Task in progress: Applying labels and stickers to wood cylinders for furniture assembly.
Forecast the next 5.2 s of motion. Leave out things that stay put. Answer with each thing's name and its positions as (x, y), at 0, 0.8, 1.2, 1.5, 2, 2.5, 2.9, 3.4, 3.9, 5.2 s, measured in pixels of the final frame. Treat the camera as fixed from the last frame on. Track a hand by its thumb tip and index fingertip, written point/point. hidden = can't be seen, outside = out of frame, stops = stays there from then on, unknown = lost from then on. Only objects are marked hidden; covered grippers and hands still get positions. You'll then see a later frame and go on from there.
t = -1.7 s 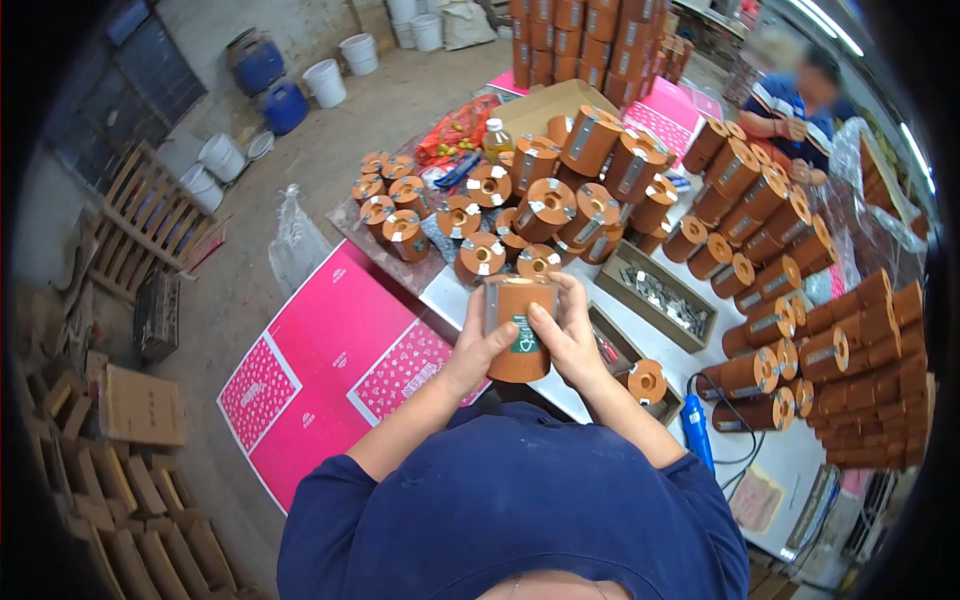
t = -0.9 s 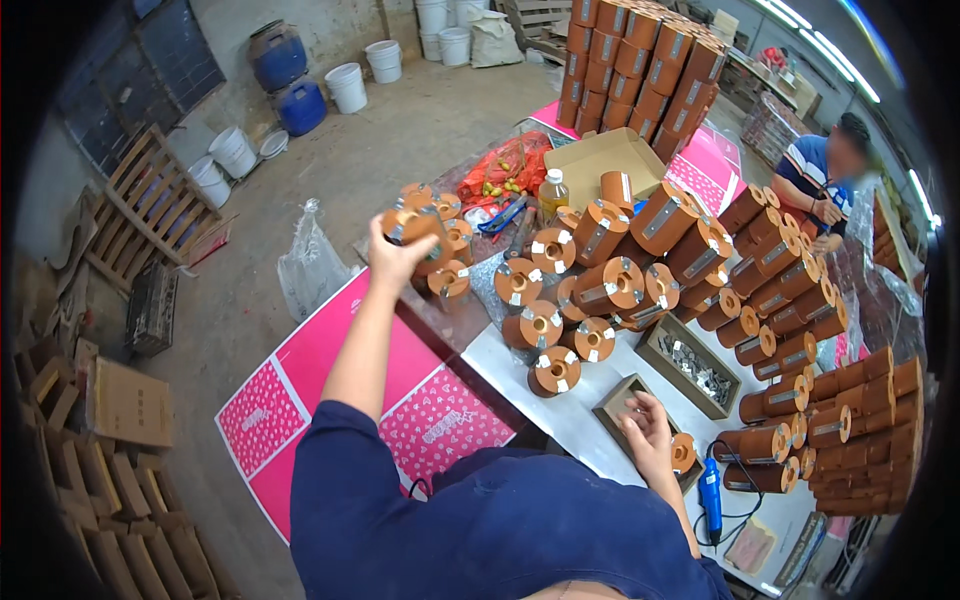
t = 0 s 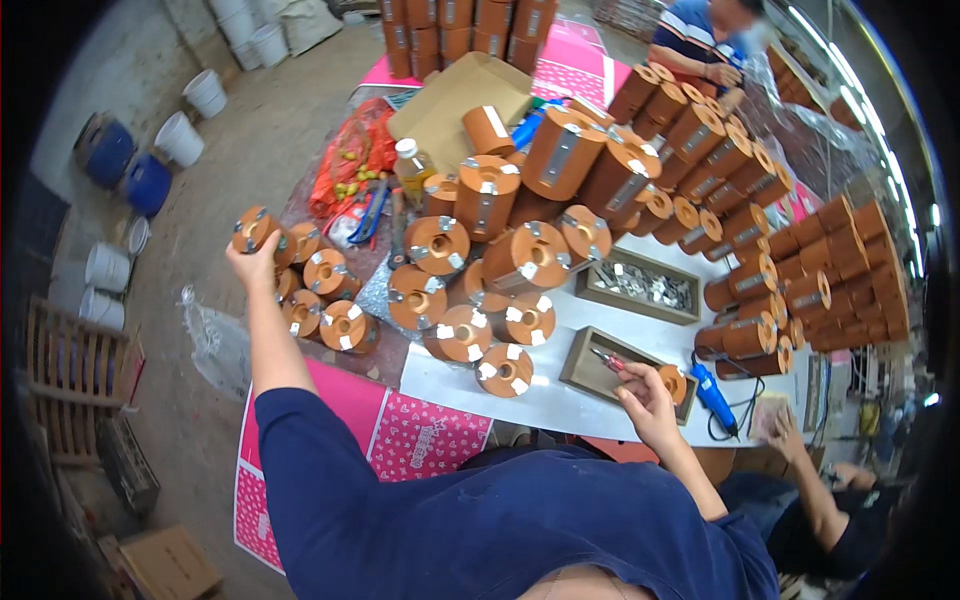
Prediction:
sheet of green stickers: hidden hidden hidden hidden hidden hidden hidden hidden (419, 76) (405, 99)
left hand: (278, 231)/(242, 233) (518, 265)/(483, 211) (584, 421)/(582, 400) (600, 447)/(596, 434) (592, 439)/(590, 425) (592, 432)/(586, 419) (589, 419)/(581, 403) (450, 354)/(442, 341) (395, 272)/(387, 258) (399, 119)/(383, 123)
right hand: (621, 394)/(626, 368) (624, 413)/(624, 398) (626, 448)/(625, 439) (684, 414)/(687, 406) (665, 406)/(666, 411) (680, 380)/(677, 384) (727, 364)/(730, 364) (727, 259)/(728, 258) (724, 204)/(724, 203) (726, 260)/(728, 261)

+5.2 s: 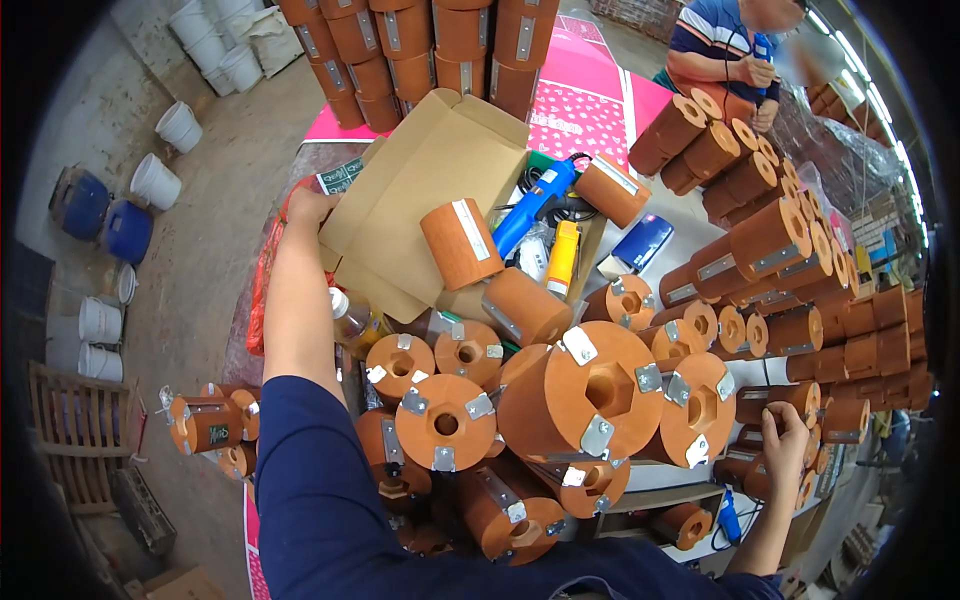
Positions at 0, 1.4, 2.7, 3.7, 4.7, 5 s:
left hand: (343, 198)/(325, 204) (328, 199)/(319, 201) (319, 189)/(315, 181) (332, 206)/(318, 176) stops
right hand: (770, 412)/(772, 410) (761, 422)/(764, 416) (747, 428)/(749, 423) (754, 431)/(755, 426) (747, 428)/(750, 424) (743, 426)/(747, 422)

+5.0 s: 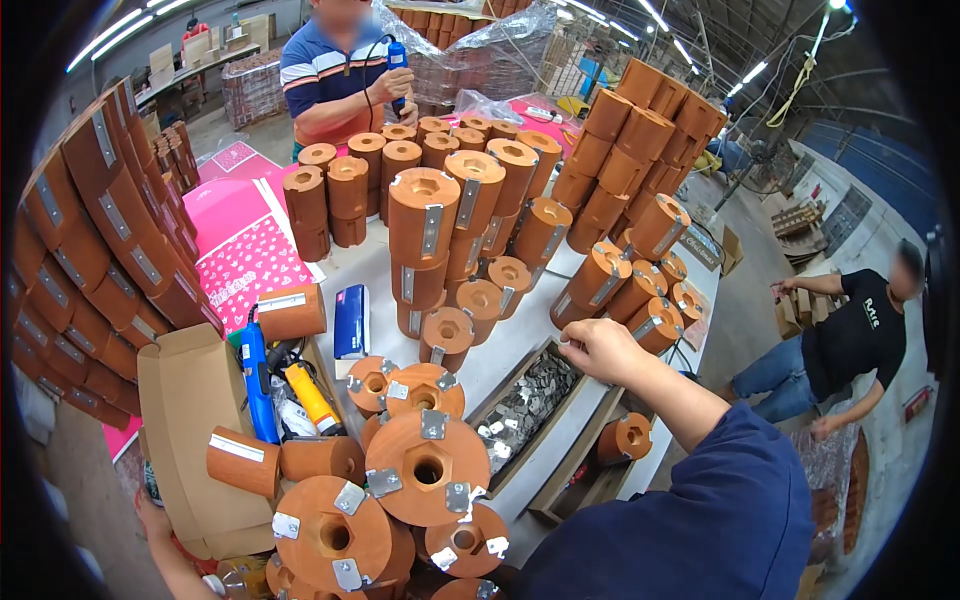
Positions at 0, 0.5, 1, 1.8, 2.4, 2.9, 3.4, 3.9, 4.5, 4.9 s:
sheet of green stickers: (151, 483) (150, 484) (146, 482) (127, 473) hidden hidden outside outside (579, 546) (581, 537)
shallow wooden tray: (594, 459) (594, 459) (594, 459) (594, 459) (594, 459) (594, 459) (594, 459) (637, 445) (711, 356) (686, 312)
short wooden cylinder with metal brackets: (624, 439) (624, 439) (624, 439) (624, 439) (624, 439) (624, 439) (624, 439) (654, 413) (732, 333) (707, 292)
small red screwdriver: hidden hidden hidden (578, 476) (578, 476) (578, 476) (578, 476) (616, 473) (717, 373) (694, 324)
left hand: (171, 499)/(139, 485) (171, 503)/(140, 488) (157, 494)/(137, 486) (106, 479)/(103, 482) unknown
right hand: (568, 351)/(569, 343) (567, 354)/(569, 348) (564, 357)/(564, 350) (571, 351)/(572, 345) (636, 319)/(635, 309) (664, 409)/(664, 405) (578, 473)/(563, 475) (651, 456)/(633, 462) (720, 365)/(713, 371) (698, 314)/(696, 320)

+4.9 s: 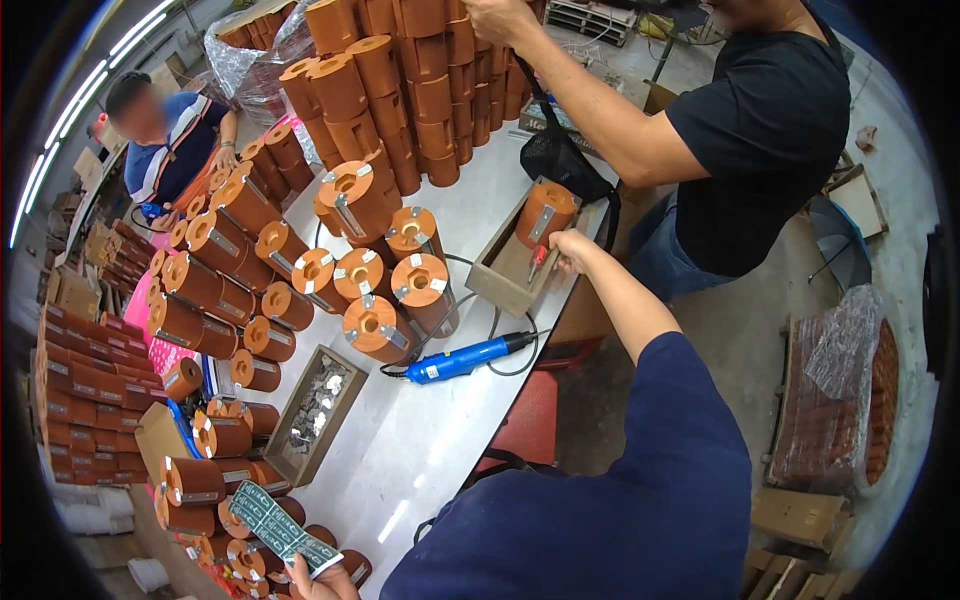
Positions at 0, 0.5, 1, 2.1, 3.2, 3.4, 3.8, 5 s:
sheet of green stickers: (282, 529) (296, 528) (308, 521) (323, 530) (391, 489) (390, 493) (393, 492) (322, 526)
shallow wooden tray: (523, 247) (508, 233) (493, 232) (502, 209) (484, 213) stops
short wooden cylinder with metal brackets: (546, 214) (525, 201) (505, 200) (519, 174) (487, 175) stops
small red screwdriver: (537, 261) (524, 246) (508, 244) (516, 210) hidden hidden hidden hidden
left hand: (293, 556)/(286, 545) (312, 548)/(303, 539) (320, 543)/(307, 535) (339, 553)/(320, 539) (399, 516)/(385, 501) (399, 517)/(392, 505) (398, 529)/(390, 523) (360, 551)/(355, 540)
right hand: (550, 243)/(550, 251) (534, 229)/(535, 236) (516, 222)/(517, 232) (512, 200)/(518, 204) (399, 488)/(391, 473) (399, 467)/(398, 468) (381, 454)/(383, 463) (368, 523)/(363, 513)

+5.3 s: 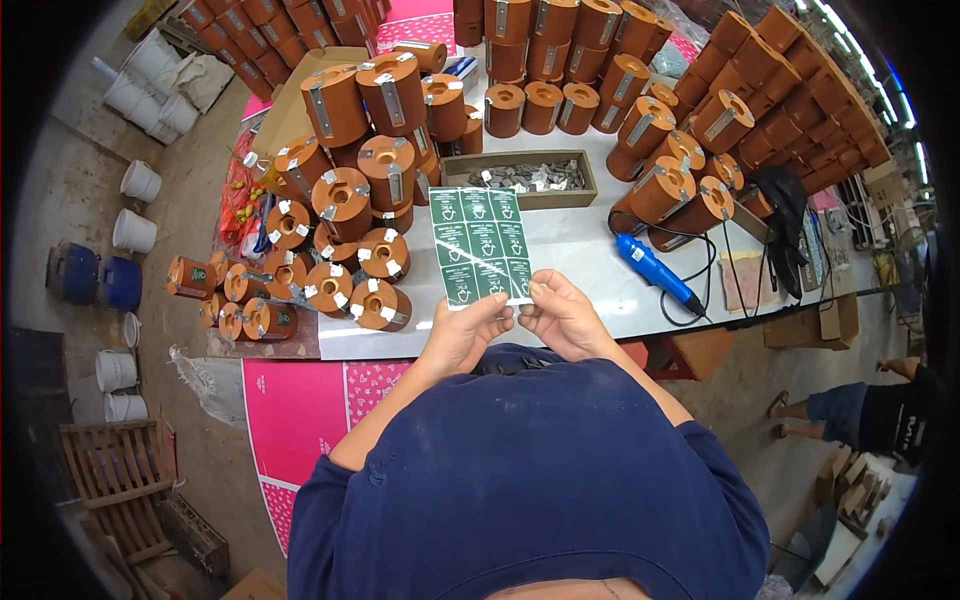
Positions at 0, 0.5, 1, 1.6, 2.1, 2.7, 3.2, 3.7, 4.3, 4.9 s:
large wooden cylinder with metal brackets: (336, 105) (336, 105) (336, 105) (336, 105) (336, 105) (336, 105) (344, 100) (275, 133) (446, 277) (455, 281)
sheet of green stickers: (480, 246) (478, 241) (494, 233) (483, 260) (467, 257) stops
single green sticker: hidden hidden (519, 274) (537, 274) (498, 284) (476, 272) (544, 271) (553, 246) (458, 276) (467, 280)
left hand: (501, 295)/(503, 285) (506, 296)/(500, 285) (495, 285)/(494, 278) (503, 300)/(498, 309) (493, 281)/(496, 284) (455, 277)/(457, 270) (364, 116)/(311, 89) (236, 150)/(288, 108) (430, 288)/(424, 240) (462, 301)/(431, 245)
right hand: (537, 286)/(531, 280) (522, 302)/(524, 292) (543, 289)/(540, 286) (554, 289)/(553, 284) (502, 287)/(501, 283) (485, 264)/(485, 254) (555, 267)/(556, 262) (568, 239)/(567, 227) (465, 254)/(467, 252) (468, 264)/(473, 261)

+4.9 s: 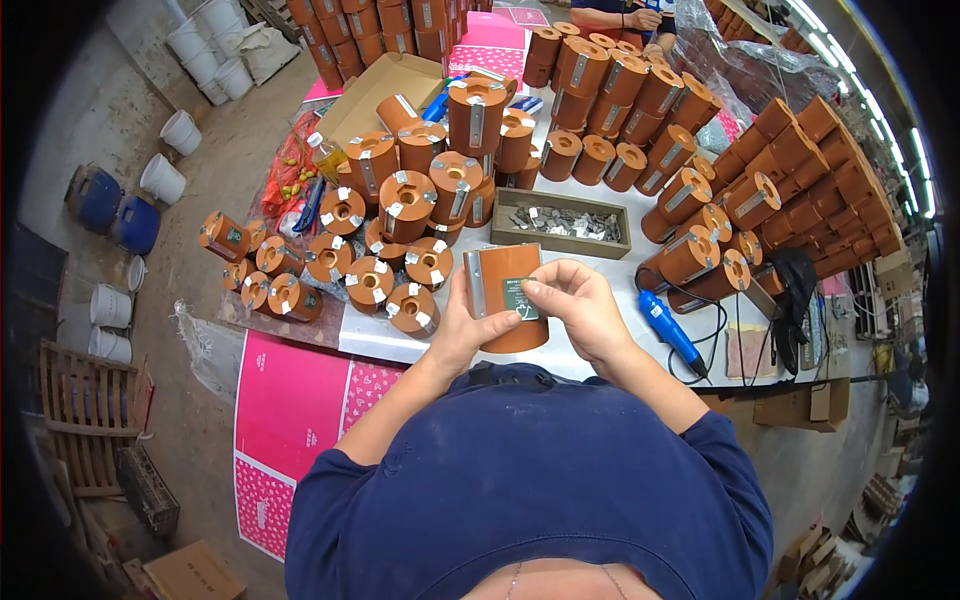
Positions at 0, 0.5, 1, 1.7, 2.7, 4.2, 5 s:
large wooden cylinder with metal brackets: (506, 298) (505, 300) (508, 298) (491, 300) (238, 254) (259, 249) (259, 249)
sheet of green stickers: (508, 282) (508, 282) (508, 282) (508, 282) (508, 282) (540, 257) (537, 262)
single green sticker: (521, 298) (519, 302) (521, 297) hidden hidden (269, 251) (269, 251)
left hand: (515, 315)/(488, 262) (519, 315)/(493, 264) (521, 318)/(497, 262) (520, 318)/(479, 261) (246, 250)/(218, 259) unknown
right hand: (529, 283)/(531, 282) (530, 286)/(530, 286) (524, 296)/(543, 268) (502, 332)/(522, 245) (548, 301)/(557, 277) (563, 284)/(560, 264) (564, 305)/(563, 298)

